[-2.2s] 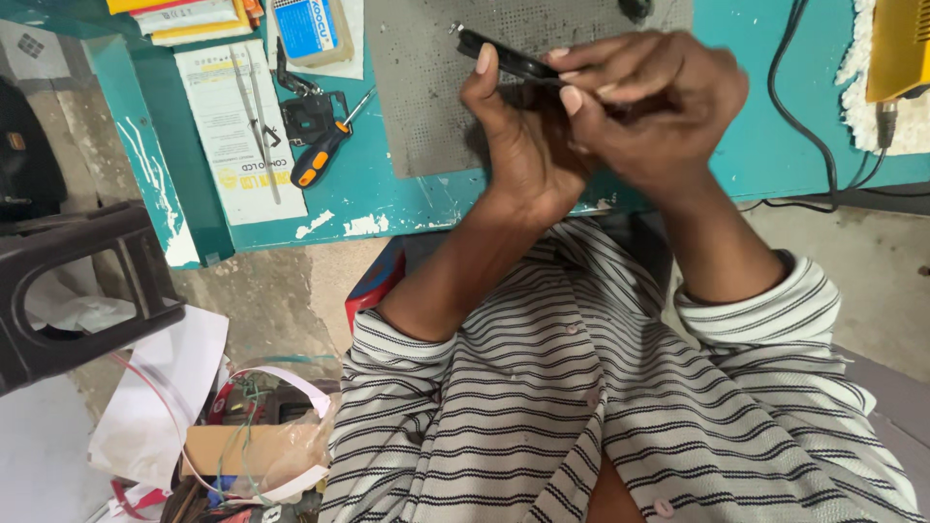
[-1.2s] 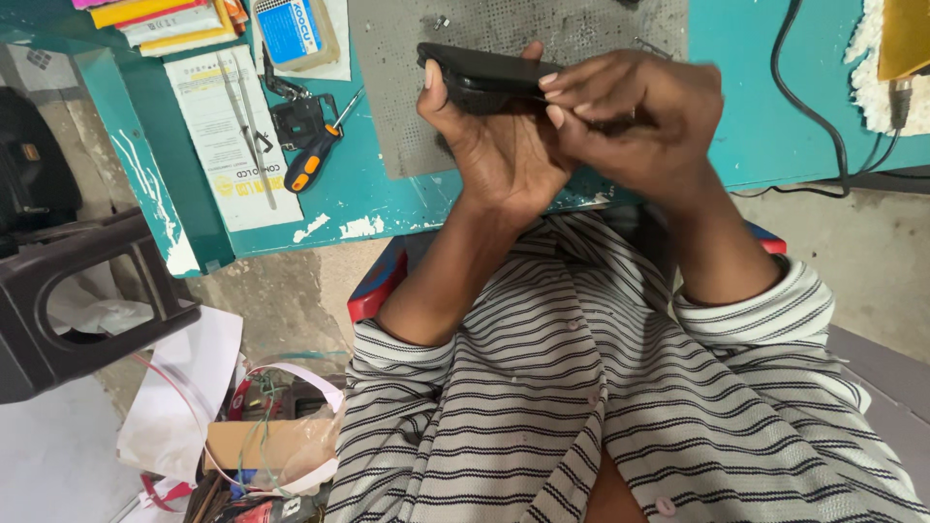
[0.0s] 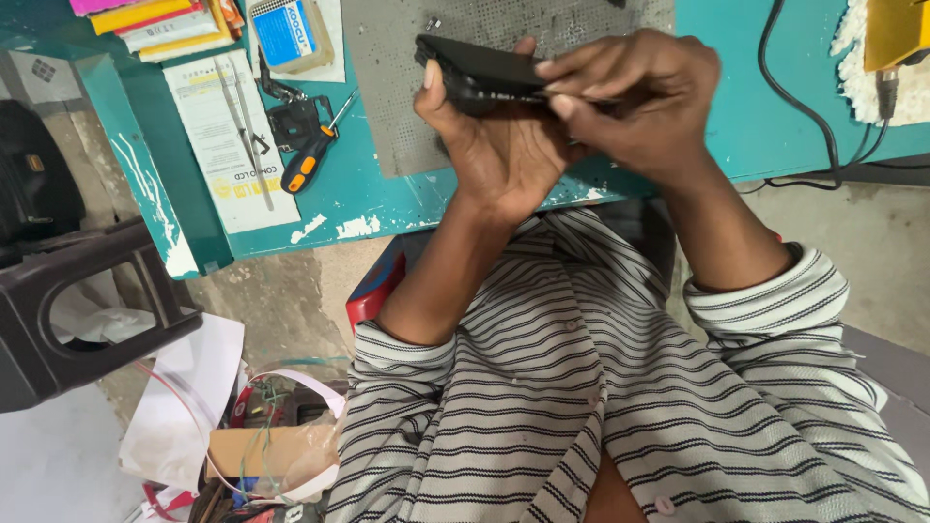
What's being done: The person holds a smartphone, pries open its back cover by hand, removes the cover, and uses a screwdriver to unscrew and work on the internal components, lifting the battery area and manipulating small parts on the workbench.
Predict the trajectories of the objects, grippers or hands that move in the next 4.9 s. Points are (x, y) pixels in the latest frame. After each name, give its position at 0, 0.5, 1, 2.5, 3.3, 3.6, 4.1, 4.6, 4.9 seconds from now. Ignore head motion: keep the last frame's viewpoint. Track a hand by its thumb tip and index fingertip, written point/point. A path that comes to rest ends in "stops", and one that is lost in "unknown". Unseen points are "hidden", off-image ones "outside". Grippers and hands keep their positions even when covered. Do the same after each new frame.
black smartphone body: (494, 70) (492, 75) (494, 76) (490, 69) (489, 66) (486, 66) (487, 67) (489, 69) (451, 80)
left hand: (417, 75)/(529, 50) (395, 90)/(522, 59) (398, 96)/(523, 57) (397, 88)/(521, 52) (396, 81)/(520, 43) (385, 84)/(513, 51) (381, 84)/(510, 49) (377, 92)/(511, 46) (388, 155)/(450, 28)
right hand: (563, 90)/(600, 93) (569, 129)/(611, 139) (574, 126)/(621, 125) (574, 106)/(614, 114) (554, 118)/(574, 126) (568, 115)/(603, 112) (592, 104)/(624, 102) (623, 77)/(649, 83) (709, 56)/(703, 45)

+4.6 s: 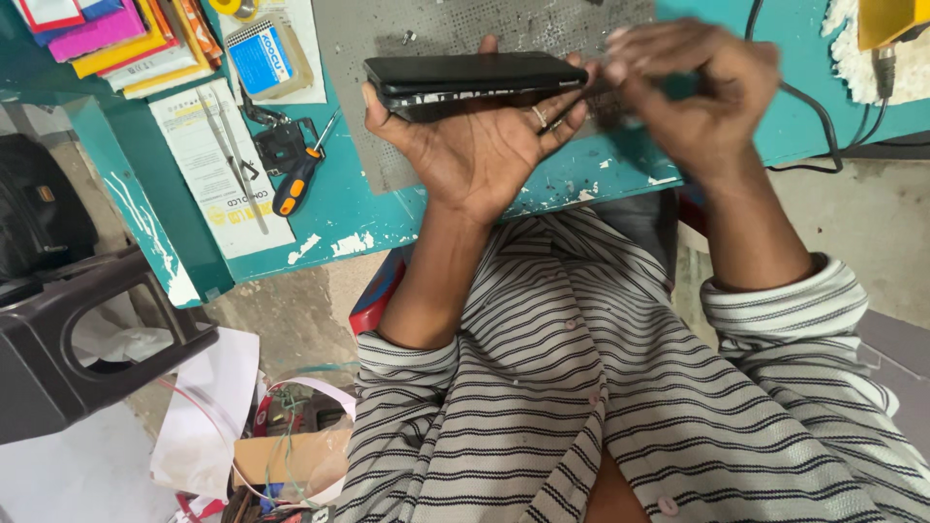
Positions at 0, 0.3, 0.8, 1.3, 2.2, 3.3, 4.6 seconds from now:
black smartphone body: (474, 71) (435, 87) (472, 98) (489, 82) (505, 51) (533, 65) (449, 41)
black phone back cover: (474, 103) (470, 106) (461, 112) (472, 96) (508, 37) (540, 56) (450, 40)
left hand: (364, 104)/(493, 47) (377, 168)/(431, 33) (573, 183)/(467, 76) (548, 205)/(384, 37) (557, 104)/outside (557, 124)/(483, 18) (516, 96)/outside
right hand: (611, 69)/(637, 73) (699, 39)/(693, 29) (538, 179)/(507, 83) (547, 161)/(508, 66) (546, 58)/(556, 7) (596, 82)/(620, 6) (575, 120)/outside

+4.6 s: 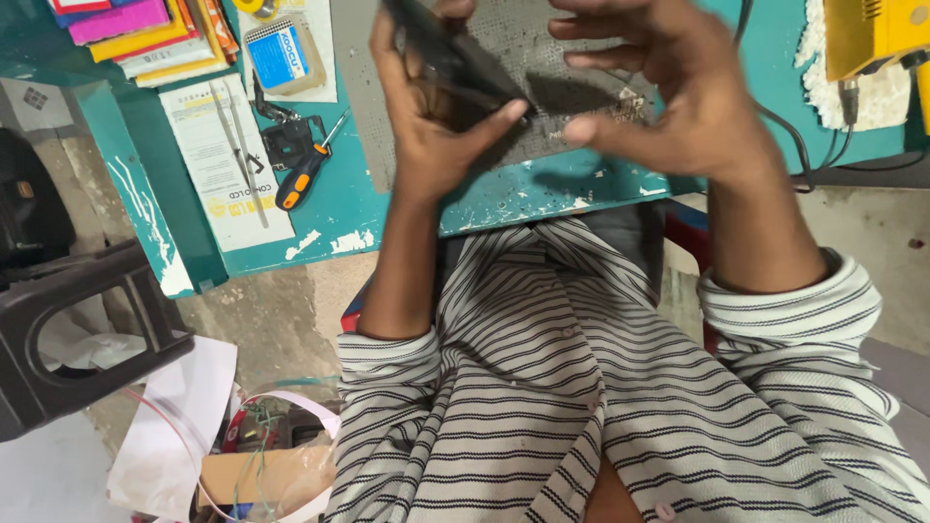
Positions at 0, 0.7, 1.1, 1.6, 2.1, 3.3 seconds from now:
black smartphone body: (453, 58) (489, 112) (501, 113) (496, 109) (496, 109) (510, 109)
black phone back cover: (459, 52) (480, 103) (488, 105) (479, 44) (478, 32) (478, 32)
left hand: (515, 112)/(412, 2) (465, 171)/(371, 102) (465, 164)/(367, 103) (472, 161)/(382, 97) (492, 159)/(405, 67) (559, 144)/(514, 63)
right hand: (572, 134)/(581, 2) (544, 163)/(531, 96) (549, 157)/(533, 89) (582, 34)/(593, 29) (710, 31)/(728, 14) (597, 37)/(611, 35)

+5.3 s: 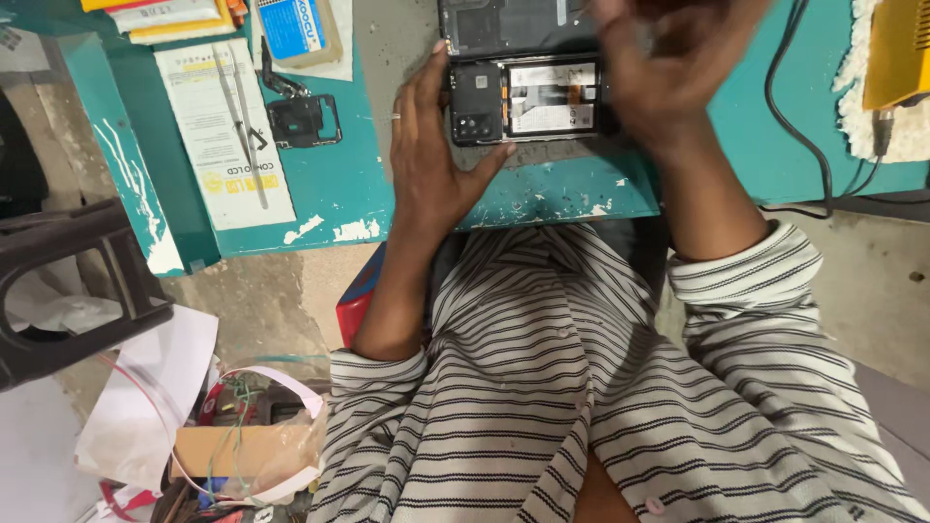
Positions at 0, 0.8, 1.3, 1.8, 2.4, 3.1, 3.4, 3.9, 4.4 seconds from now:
black and orange screwdriver: hidden (544, 34) (520, 48) (499, 56) (514, 7) (521, 32) (539, 44) (514, 27) (519, 45)
left hand: (514, 144)/(435, 49) (535, 158)/(477, 70) (528, 143)/(467, 64) outside (481, 92)/(471, 68) (484, 95)/(477, 78) stops
right hand: (588, 23)/outside (522, 62)/(572, 4) (499, 82)/(520, 23) (486, 67)/(504, 28) (519, 7)/outside (506, 50)/(523, 8) (518, 59)/(536, 8) (519, 40)/(517, 1) (518, 52)/(523, 11)

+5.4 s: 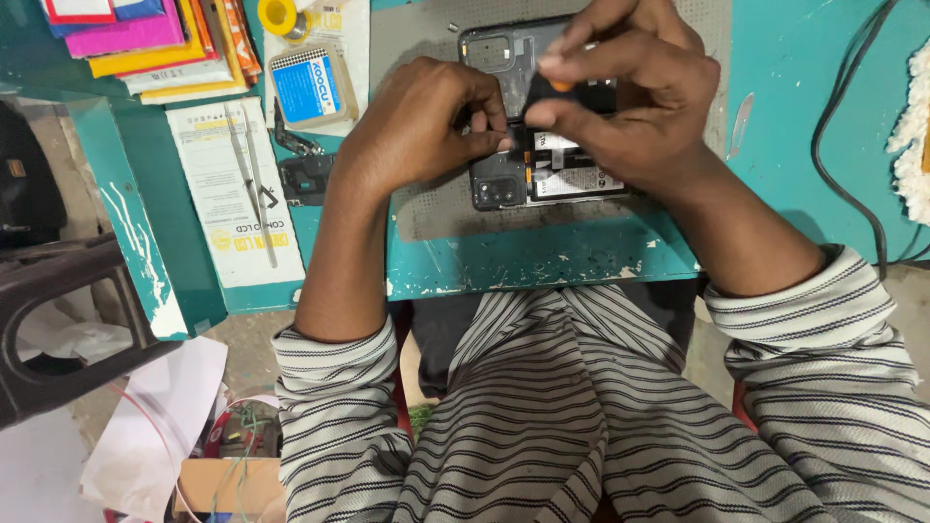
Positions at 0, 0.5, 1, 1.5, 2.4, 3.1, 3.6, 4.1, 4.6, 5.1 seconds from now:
black and orange screwdriver: (549, 92) (538, 87) (535, 82) (541, 94) (544, 65) (538, 93) (540, 60) (546, 77) (543, 66) (549, 66)
left hand: (499, 142)/(490, 125) (499, 142)/(489, 124) (500, 140)/(489, 124) (507, 139)/(498, 123) (511, 124)/(500, 113) (533, 165)/(494, 117) (521, 154)/(485, 109) (523, 152)/(488, 110) (528, 166)/(490, 116) (543, 201)/(497, 127)
right hand: (535, 104)/(546, 57) (532, 102)/(535, 55) (536, 106)/(534, 54) (527, 139)/(539, 87) (551, 84)/(549, 44) (549, 102)/(548, 71) (553, 57)/(554, 27) (547, 83)/(550, 55) (556, 77)/(552, 47) (550, 87)/(553, 27)

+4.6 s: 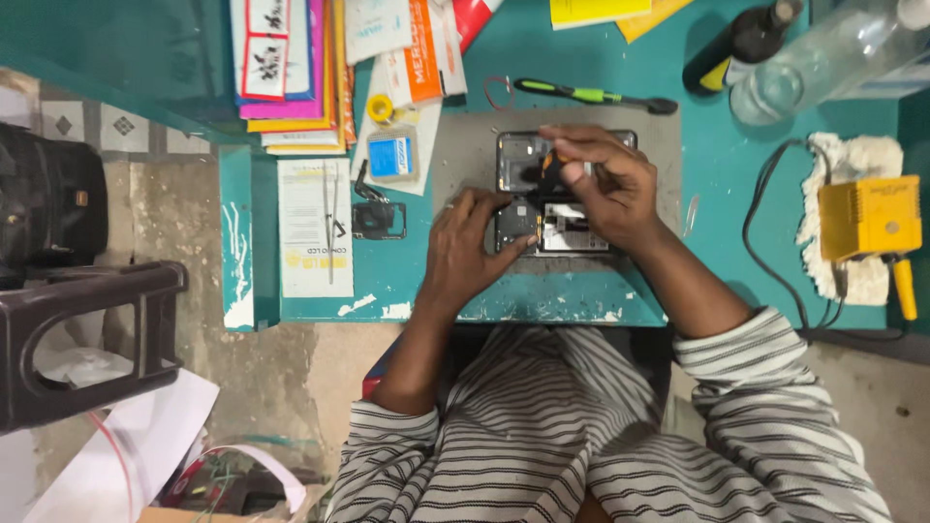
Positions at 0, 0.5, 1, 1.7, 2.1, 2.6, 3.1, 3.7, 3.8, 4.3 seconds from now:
black and orange screwdriver: (551, 166) (556, 166) (560, 175) (543, 155) (564, 154) (540, 193) (535, 201) (508, 198) (497, 206) (502, 196)
left hand: (532, 239)/(506, 198) (543, 268)/(511, 206) (534, 247)/(511, 204) (529, 241)/(506, 196) (510, 266)/(471, 209) (513, 273)/(477, 209) (518, 273)/(479, 209) (522, 265)/(479, 201) stops
right hand: (561, 174)/(559, 153) (556, 180)/(561, 140) (546, 184)/(552, 144) (540, 175)/(547, 120) (551, 171)/(574, 121) (527, 216)/(552, 171) (521, 227)/(546, 185) (501, 227)/(508, 186) (496, 233)/(501, 198) (499, 223)/(497, 203)

